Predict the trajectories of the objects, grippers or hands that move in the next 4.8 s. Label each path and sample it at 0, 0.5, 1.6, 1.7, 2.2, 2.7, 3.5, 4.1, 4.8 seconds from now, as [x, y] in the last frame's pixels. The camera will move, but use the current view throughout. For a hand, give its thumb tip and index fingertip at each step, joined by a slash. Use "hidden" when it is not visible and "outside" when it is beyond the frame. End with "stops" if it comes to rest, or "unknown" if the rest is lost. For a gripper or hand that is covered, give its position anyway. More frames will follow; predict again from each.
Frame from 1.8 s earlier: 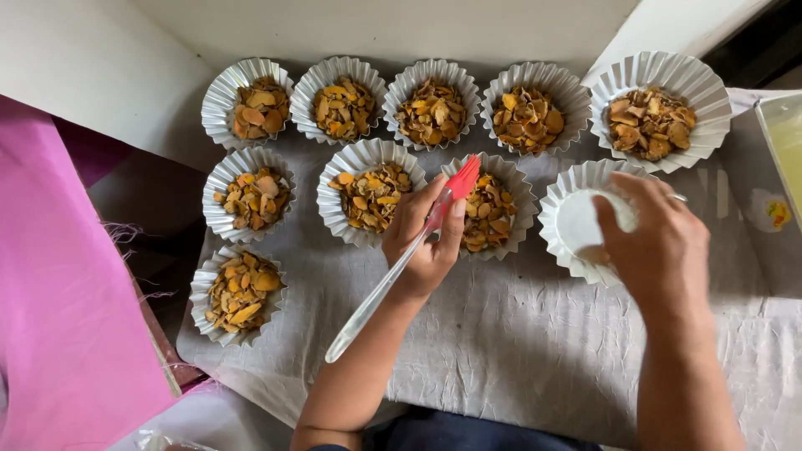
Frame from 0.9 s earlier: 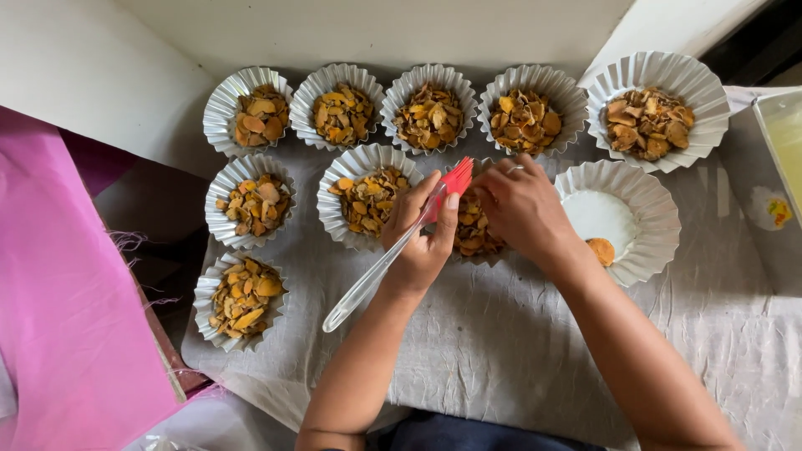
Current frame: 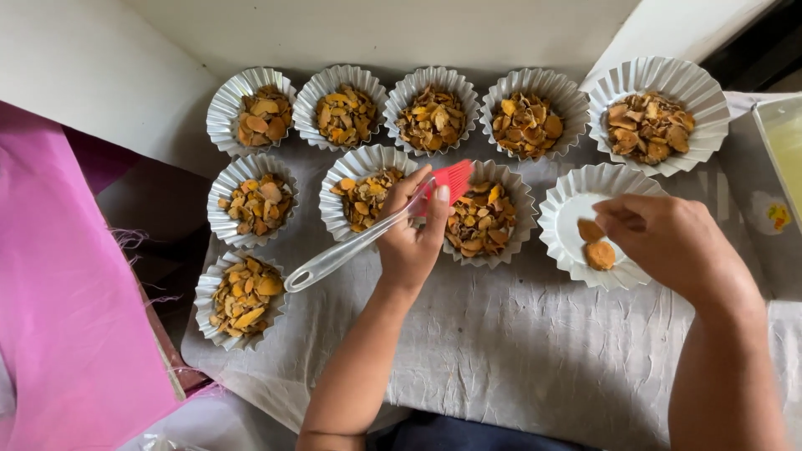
red silicone brush with clear handle: [382, 225] [386, 227] [378, 234] [380, 234] [393, 242] [398, 239] [396, 239] [404, 236] [411, 240]
thin brown dried slice: hidden hidden hidden hidden [494, 192] [525, 184] [551, 225] hidden hidden
yellow-brown dried slice: hidden hidden hidden hidden hidden hidden hidden [502, 180] [521, 179]
left hand: [442, 196]/[430, 169] [444, 192]/[426, 165] [435, 199]/[420, 172] [436, 194]/[417, 167] [462, 213]/[447, 181] [455, 205]/[444, 181] [453, 198]/[438, 174] [465, 208]/[452, 179] [472, 204]/[461, 175]
right hand: [606, 220]/[600, 214] [461, 201]/[475, 203] [526, 209]/[524, 184] [476, 216]/[467, 186] [494, 194]/[486, 189] [546, 203]/[543, 194] [470, 207]/[484, 210] [499, 186]/[497, 184] [528, 183]/[526, 176]

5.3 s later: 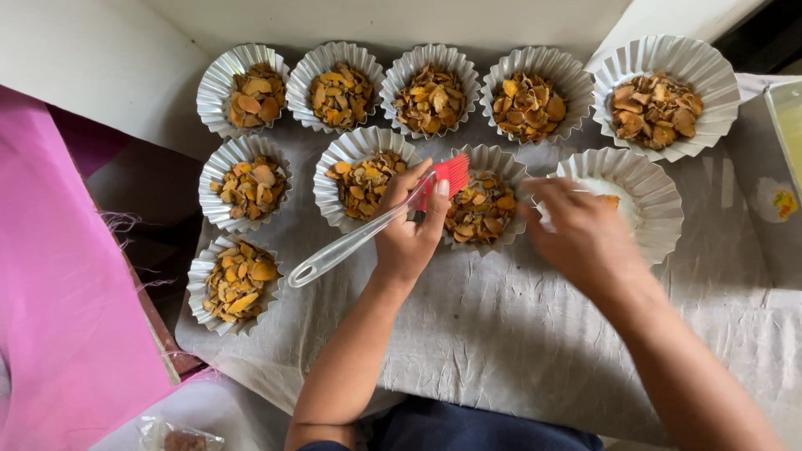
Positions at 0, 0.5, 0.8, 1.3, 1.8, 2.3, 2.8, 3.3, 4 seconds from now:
red silicone brush with clear handle: [381, 220] [383, 223] [396, 241] [394, 235] [378, 233] [374, 222] [404, 238] [383, 241] [382, 234]
small yellow dried slice: hidden [491, 192] [505, 180] [573, 210] stops
small brown dried slice: hidden hidden hidden hidden hidden hidden [510, 180] [595, 184] hidden
left hand: [445, 186]/[430, 160] [458, 198]/[447, 168] [469, 202]/[460, 171] [455, 202]/[442, 175] [435, 192]/[419, 166] [440, 192]/[425, 166] [460, 205]/[450, 179] [440, 200]/[425, 176] [436, 191]/[420, 168]
right hand: [520, 206]/[519, 183] [499, 198]/[495, 186] [516, 186]/[511, 180] [596, 227]/[593, 208] [524, 189]/[516, 179] [470, 195]/[475, 187] [513, 186]/[508, 173] [604, 195]/[599, 172] [466, 195]/[479, 195]

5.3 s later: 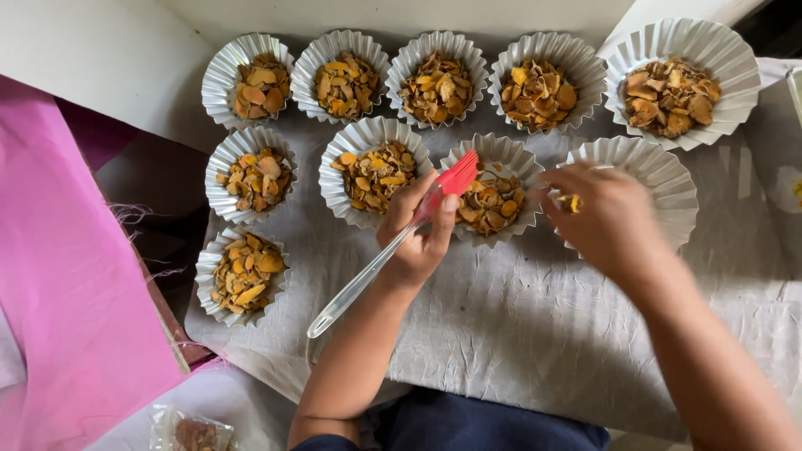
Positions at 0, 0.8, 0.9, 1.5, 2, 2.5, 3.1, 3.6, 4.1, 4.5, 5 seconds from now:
red silicone brush with clear handle: [396, 242] [399, 238] [399, 236] [424, 188] [429, 199] [395, 206] [390, 199] [406, 173] [415, 189] [389, 194] [385, 198]
small tan dried slice: hidden hidden hidden hidden hidden hidden hidden [520, 155] [549, 167] hidden hidden
left hand: [452, 205]/[431, 175] [455, 195]/[437, 168] [453, 195]/[436, 168] [491, 179]/[481, 145] [509, 192]/[508, 155] [460, 182]/[450, 151] [456, 175]/[448, 147] [483, 155]/[481, 124] [492, 165]/[485, 130] [457, 167]/[450, 140] [450, 170]/[440, 145]
right hand: [537, 199]/[532, 175] [479, 212]/[487, 208] [477, 209]/[484, 201] [519, 176]/[516, 164] [520, 181]/[517, 163] [616, 196]/[616, 208] [486, 184]/[491, 173] [523, 159]/[521, 150] [557, 182]/[557, 171] [565, 178]/[560, 158] [473, 179]/[484, 176]

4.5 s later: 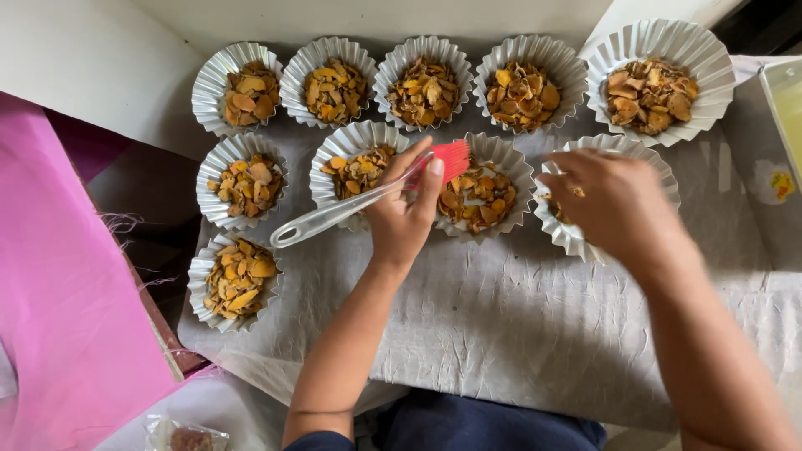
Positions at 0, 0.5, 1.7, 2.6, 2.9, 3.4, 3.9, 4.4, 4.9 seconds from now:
red silicone brush with clear handle: [373, 195] [371, 200] [375, 216] [391, 227] [408, 230] [381, 209] [374, 210] [380, 209] [369, 209]
pale orange dried slice: hidden hidden hidden [499, 170] [503, 177] [585, 192] hidden hidden hidden
left hand: [439, 167]/[432, 142] [433, 171]/[423, 147] [436, 175]/[425, 146] [459, 180]/[451, 147] [477, 185]/[471, 153] [442, 178]/[433, 151] [434, 174]/[423, 145] [442, 175]/[431, 147] [436, 177]/[425, 150]
right hand: [546, 176]/[540, 157] [458, 180]/[469, 177] [477, 200]/[471, 183] [505, 172]/[508, 162] [508, 178]/[512, 164] [591, 204]/[593, 193] [472, 211]/[487, 198] [477, 194]/[486, 188] [480, 180]/[474, 166]

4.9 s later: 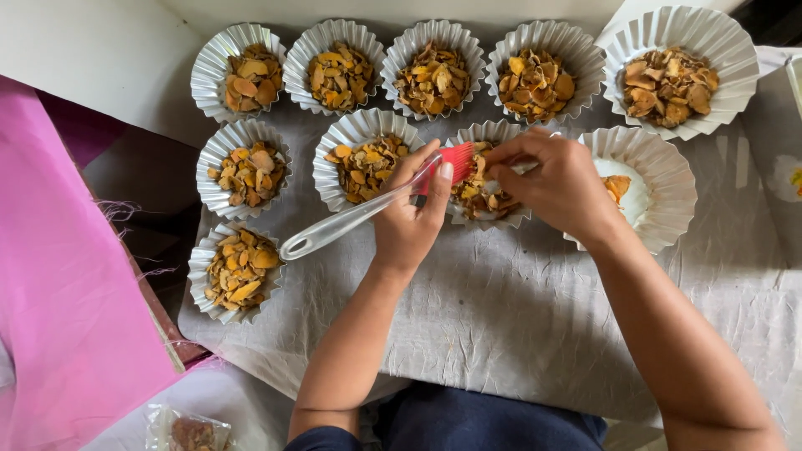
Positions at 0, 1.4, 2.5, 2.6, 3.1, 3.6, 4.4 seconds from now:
red silicone brush with clear handle: [380, 202] [387, 199] [402, 213] [398, 223] [399, 206] [387, 210] [402, 209]
left hand: [451, 170]/[440, 140] [456, 173]/[447, 142] [467, 181]/[458, 151] [465, 189]/[452, 156] [460, 176]/[449, 145] [443, 167]/[430, 139] [476, 187]/[469, 155]
right hand: [495, 173]/[489, 158] [588, 196]/[583, 164] [516, 159]/[517, 151] [508, 163]/[510, 154] [594, 197]/[602, 168] [486, 190]/[481, 172] [512, 151]/[509, 150]

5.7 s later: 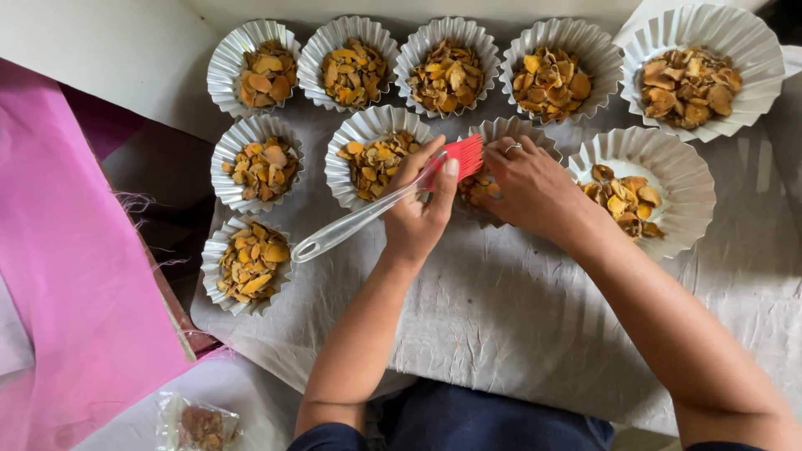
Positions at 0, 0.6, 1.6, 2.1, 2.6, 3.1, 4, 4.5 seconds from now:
left hand: [454, 164]/[441, 136] [474, 178]/[466, 150] [459, 167]/[449, 136] [460, 164]/[448, 133] [468, 166]/[456, 135] stops
right hand: [474, 198]/[482, 162] [533, 170]/[519, 152] [622, 180]/[606, 157] [493, 188]/[497, 162] [492, 180]/[497, 167] [532, 157]/[538, 147] [504, 201]/[499, 175] [506, 186]/[512, 179]

